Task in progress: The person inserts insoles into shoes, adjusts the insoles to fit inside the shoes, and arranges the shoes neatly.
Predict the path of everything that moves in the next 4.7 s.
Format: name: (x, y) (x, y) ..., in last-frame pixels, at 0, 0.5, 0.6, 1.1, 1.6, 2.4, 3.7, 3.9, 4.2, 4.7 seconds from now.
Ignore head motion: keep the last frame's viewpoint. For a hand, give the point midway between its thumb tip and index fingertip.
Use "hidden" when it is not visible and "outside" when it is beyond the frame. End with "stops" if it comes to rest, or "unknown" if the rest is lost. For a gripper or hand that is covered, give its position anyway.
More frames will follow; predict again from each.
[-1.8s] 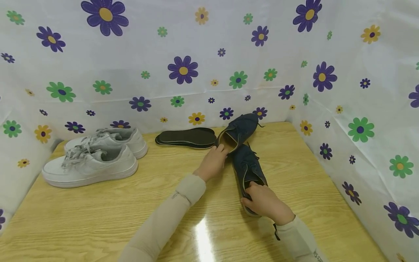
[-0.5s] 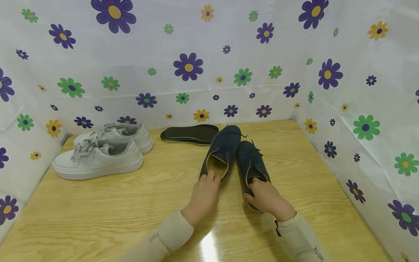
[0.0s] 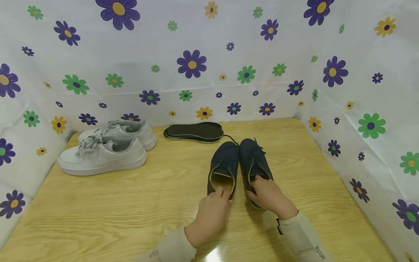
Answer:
black insole: (194, 130) (194, 130) (194, 130) (194, 130) (194, 130) (197, 130) (199, 121) (203, 114) (199, 113) (201, 106)
left hand: (221, 195) (227, 196) (229, 195) (230, 196) (217, 169) (173, 128) (176, 135) (184, 138) (189, 143) (201, 146)
right hand: (241, 189) (244, 191) (245, 191) (244, 189) (245, 190) (244, 192) (244, 191) (242, 188) (233, 169) (210, 143)

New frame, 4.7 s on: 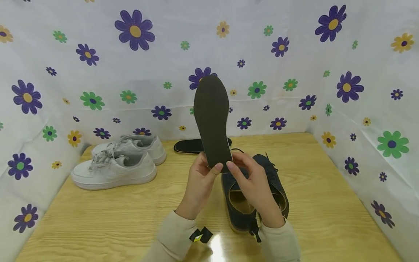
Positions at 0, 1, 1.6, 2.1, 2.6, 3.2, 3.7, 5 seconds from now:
navy blue shoe: (237, 200) (237, 200) (237, 200) (237, 200) (241, 191) (241, 188) stops
black insole: (213, 122) (212, 160) (217, 160) (225, 164) (272, 185) (281, 235) (261, 229) (243, 211)
left hand: (212, 161) (191, 152) (209, 158) (208, 158) (234, 182) stops
right hand: (221, 158) (234, 165) (220, 164) (223, 168) (259, 173) (257, 211) (243, 205) (232, 208)

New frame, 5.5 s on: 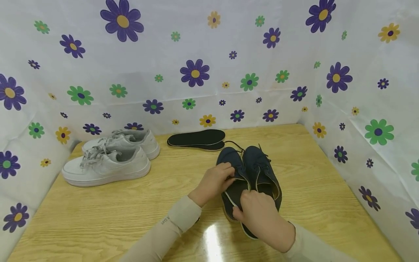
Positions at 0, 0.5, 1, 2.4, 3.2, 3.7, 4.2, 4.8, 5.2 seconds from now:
black insole: (236, 198) (236, 194) (240, 200) (234, 198) (233, 195) (231, 188) (233, 186) (243, 185) (243, 185)
left hand: (225, 176) (225, 176) (226, 176) (225, 175) (225, 176) (226, 176) (226, 176) (217, 179) (219, 181)
right hand: (232, 204) (229, 195) (235, 211) (223, 193) (224, 193) (226, 197) (225, 198) (258, 174) (266, 181)

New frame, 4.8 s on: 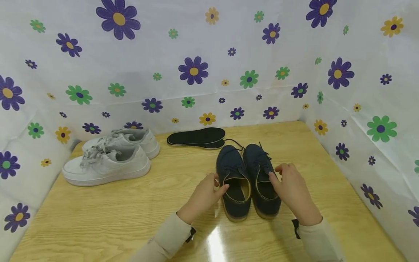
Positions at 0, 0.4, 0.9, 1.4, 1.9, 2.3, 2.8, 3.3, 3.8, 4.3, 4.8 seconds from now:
navy blue shoe: (233, 180) (234, 180) (240, 176) stops
white sneaker: (126, 140) (126, 140) (126, 140) (126, 140) (126, 140) (126, 140) (123, 140) (122, 140) (126, 142) (135, 144) (150, 150)
left hand: (217, 178) (219, 179) (225, 175) (227, 175) (214, 171) (172, 143) (147, 136) (147, 138) (151, 142) (157, 148) (167, 159)
right hand: (258, 173) (266, 179) (269, 175) stops

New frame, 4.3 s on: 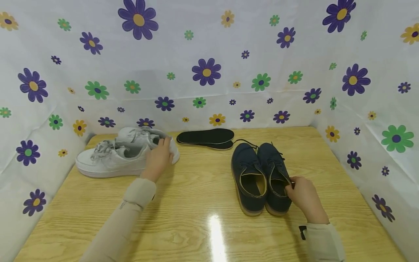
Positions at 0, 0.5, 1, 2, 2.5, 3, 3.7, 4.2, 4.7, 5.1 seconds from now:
white sneaker: (147, 140) (161, 147) (173, 155) (184, 166) (192, 177) (212, 189) (221, 185) stops
left hand: (167, 146) (176, 157) (185, 169) (198, 186) (208, 201) (222, 220) (224, 213) (218, 208) (192, 162) (196, 159)
right hand: (277, 180) (277, 180) (278, 180) (278, 180) (278, 180) (278, 180) (278, 180) (278, 180) (263, 165) (225, 169)

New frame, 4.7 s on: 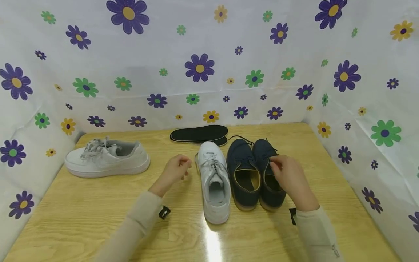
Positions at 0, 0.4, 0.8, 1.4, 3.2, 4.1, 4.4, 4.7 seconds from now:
left hand: (187, 160) (191, 157) (189, 150) (193, 131) (192, 149) (204, 141) (197, 141) (177, 143)
right hand: (258, 161) (219, 166) (217, 156) (208, 138) (218, 146) (208, 130) (200, 135) (204, 142)

